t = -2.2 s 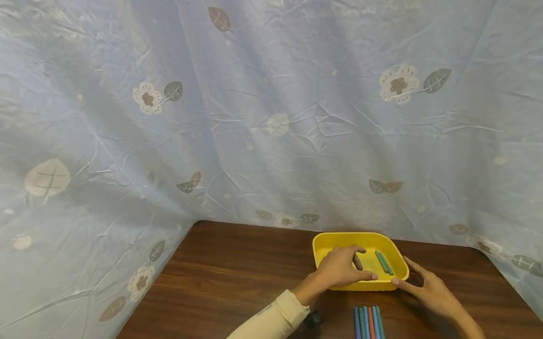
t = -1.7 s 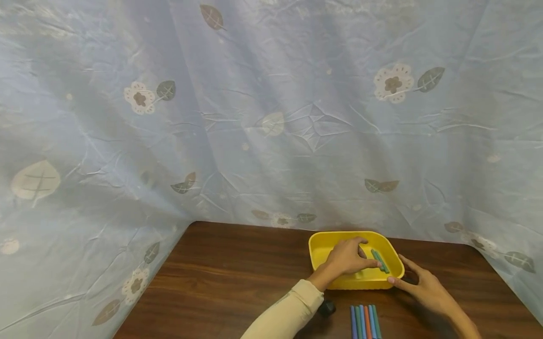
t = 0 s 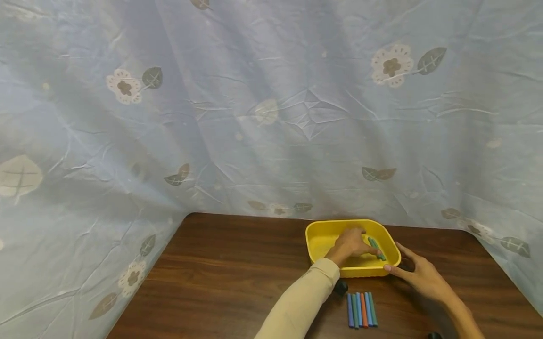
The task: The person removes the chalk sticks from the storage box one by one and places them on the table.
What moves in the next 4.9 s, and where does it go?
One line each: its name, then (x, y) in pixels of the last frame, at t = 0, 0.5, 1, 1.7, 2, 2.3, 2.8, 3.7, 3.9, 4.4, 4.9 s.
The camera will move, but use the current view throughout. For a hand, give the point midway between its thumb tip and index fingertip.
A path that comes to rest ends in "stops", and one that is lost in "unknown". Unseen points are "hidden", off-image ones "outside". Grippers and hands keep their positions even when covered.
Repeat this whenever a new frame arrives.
green chalk stick: (374, 248) (374, 248) (374, 248) (375, 248) (369, 246) (367, 245) (358, 256) (350, 284) (350, 288) (347, 298) (346, 301)
left hand: (372, 241) (373, 243) (373, 252) (373, 251) (370, 246) (368, 245) (357, 255) (350, 283) (351, 287) (348, 297) (348, 299)

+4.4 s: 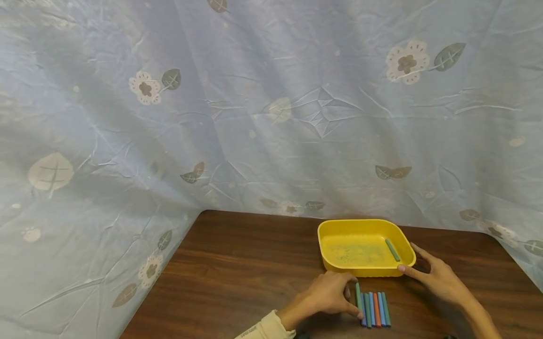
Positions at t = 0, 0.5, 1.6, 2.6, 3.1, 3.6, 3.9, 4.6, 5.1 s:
left hand: (360, 296) (359, 298) (359, 303) (366, 295) (380, 275) (385, 251) (387, 246) (390, 245) (390, 250)

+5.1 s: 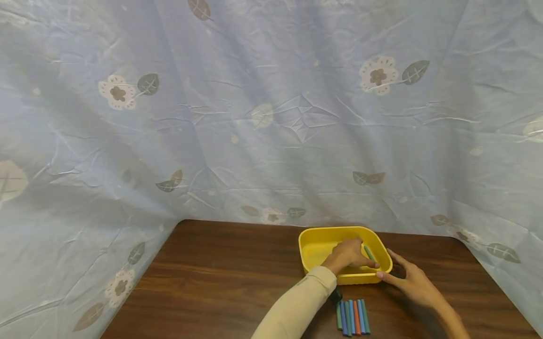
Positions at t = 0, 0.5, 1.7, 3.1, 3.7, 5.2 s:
teal chalk stick: (371, 256) (371, 256) (367, 254) (350, 257) (340, 272) (336, 308)
left hand: (369, 254) (369, 262) (366, 258) (349, 257) (339, 271) (336, 306)

